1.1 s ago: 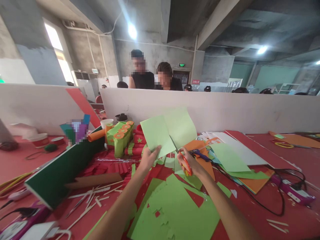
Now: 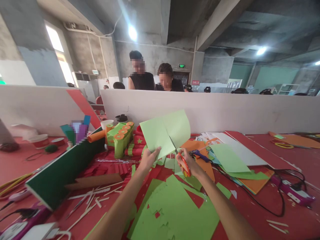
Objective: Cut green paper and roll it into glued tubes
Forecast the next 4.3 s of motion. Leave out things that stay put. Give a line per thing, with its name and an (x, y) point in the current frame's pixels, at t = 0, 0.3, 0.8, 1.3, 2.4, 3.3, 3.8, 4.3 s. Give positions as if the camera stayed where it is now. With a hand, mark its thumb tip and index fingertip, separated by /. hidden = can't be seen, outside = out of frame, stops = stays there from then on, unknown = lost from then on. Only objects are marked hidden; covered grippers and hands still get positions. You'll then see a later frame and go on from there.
large light green paper sheet: (178, 128) (179, 128) (181, 130) (180, 130) (182, 131) (185, 135) (185, 141) (189, 139)
small light green paper rectangle: (157, 138) (157, 138) (160, 139) (159, 139) (161, 140) (164, 141) (164, 142) (167, 143)
left hand: (162, 147)/(162, 148) (162, 148)/(162, 148) (164, 149)/(164, 152) (164, 149)/(164, 151) (166, 150)/(166, 150) (169, 153)/(169, 154) (168, 152)/(168, 152) (170, 154)/(170, 154)
right hand: (175, 156)/(180, 156) (177, 154)/(180, 157) (177, 154)/(179, 157) (176, 155)/(179, 156) (176, 154)/(180, 155) (177, 153)/(180, 156) (177, 152)/(181, 154) (180, 150)/(182, 153)

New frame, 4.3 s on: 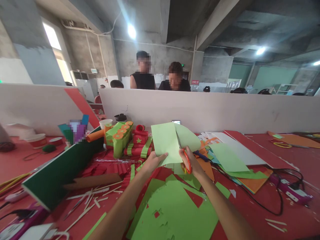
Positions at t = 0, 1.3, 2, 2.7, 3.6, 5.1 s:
large light green paper sheet: (189, 139) (185, 135) (179, 135) (180, 137) (179, 142) (188, 139)
small light green paper rectangle: (166, 143) (166, 145) (161, 149) (160, 148) (160, 148) (165, 150)
left hand: (170, 153)/(170, 153) (166, 150)/(167, 150) (160, 146)/(161, 146) (157, 145)/(158, 146) (158, 145)/(158, 147) (162, 147)/(163, 151)
right hand: (179, 149)/(182, 153) (177, 156)/(177, 156) (172, 160)/(175, 159) (173, 156)/(174, 159) (172, 156)/(175, 160) (174, 153)/(176, 157)

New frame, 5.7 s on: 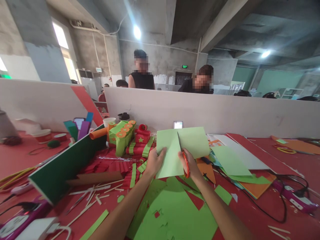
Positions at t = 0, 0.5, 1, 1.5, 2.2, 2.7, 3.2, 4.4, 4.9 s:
red and yellow scissors: (185, 160) (186, 159) (188, 157) (189, 158) (192, 158) (189, 183) (168, 189) stops
large light green paper sheet: (194, 142) (197, 143) (200, 145) (204, 146) (198, 178) (198, 178) (198, 178) (205, 181) (220, 165)
small light green paper rectangle: (169, 153) (171, 155) (172, 157) (173, 159) (158, 143) (153, 141) (158, 145) (159, 148) (156, 146)
left hand: (167, 149)/(167, 152) (169, 150)/(169, 152) (171, 151)/(171, 156) (173, 153)/(172, 157) (160, 145)/(159, 145) (155, 142)/(154, 142) (159, 145)/(159, 145) (158, 145)/(158, 146) (156, 144)/(155, 144)
right hand: (177, 153)/(178, 156) (181, 150)/(181, 156) (180, 152)/(180, 148) unknown

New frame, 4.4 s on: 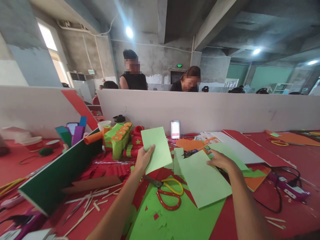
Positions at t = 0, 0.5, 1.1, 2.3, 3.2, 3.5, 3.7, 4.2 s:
large light green paper sheet: (204, 178) (217, 162) (233, 161) stops
small light green paper rectangle: (157, 149) (154, 147) (165, 157) (165, 153) (156, 145) (156, 145) (158, 147) (167, 158)
small light green paper rectangle: hidden hidden hidden (182, 159) (176, 189) (178, 187) (178, 175) (180, 164)
left hand: (156, 146)/(155, 146) (153, 145)/(153, 145) (166, 152)/(165, 154) (162, 149)/(162, 150) (152, 145)/(151, 144) (153, 145)/(152, 144) (155, 146)/(154, 145) (165, 154)/(164, 152)
right hand: (208, 162)/(207, 156) (227, 151)/(223, 148) (202, 144)/(199, 142) (181, 152)/(180, 154) (181, 180)/(178, 175) (183, 178)/(178, 173) (183, 167)/(181, 163) (181, 159)/(180, 158)

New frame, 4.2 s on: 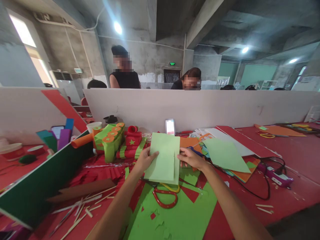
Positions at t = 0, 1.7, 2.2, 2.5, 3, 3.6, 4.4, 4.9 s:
large light green paper sheet: (226, 155) (171, 193) (168, 202) (168, 202) (169, 200) (175, 175) (177, 170) (182, 164)
small light green paper rectangle: (162, 157) hidden (166, 158) (176, 153) (217, 148) stops
small light green paper rectangle: (175, 161) hidden (179, 161) (190, 159) hidden hidden hidden hidden
right hand: (176, 156)/(175, 155) (186, 173)/(179, 166) (177, 158)/(175, 158) (184, 151)/(182, 146) (226, 147)/(224, 142) (200, 146)/(187, 145) (188, 153)/(185, 147) (194, 150)/(191, 143)

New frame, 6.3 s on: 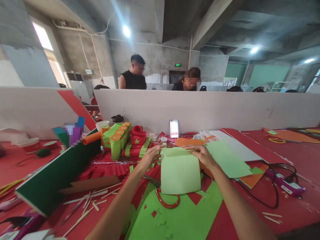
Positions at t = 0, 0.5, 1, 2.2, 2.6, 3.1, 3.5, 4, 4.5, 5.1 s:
large light green paper sheet: (180, 171) (179, 175) (179, 173) (175, 173) (173, 171) (174, 171) (176, 172) (175, 159) (177, 154) (181, 156)
left hand: (161, 148)/(166, 147) (168, 159)/(170, 153) (167, 158)/(169, 155) (173, 168)/(173, 156) (171, 164)/(171, 156) (171, 166)/(171, 156) (175, 170)/(175, 159) (172, 156)/(172, 153) (173, 162)/(174, 147) (177, 170)/(175, 148)
right hand: (189, 152)/(185, 149) (186, 154)/(181, 149) (187, 154)/(181, 149) (181, 158)/(179, 158) (180, 160)/(177, 148) (180, 158)/(177, 149) (180, 162)/(177, 155) (185, 161)/(178, 146) (177, 154)/(177, 145) (173, 160)/(176, 156)

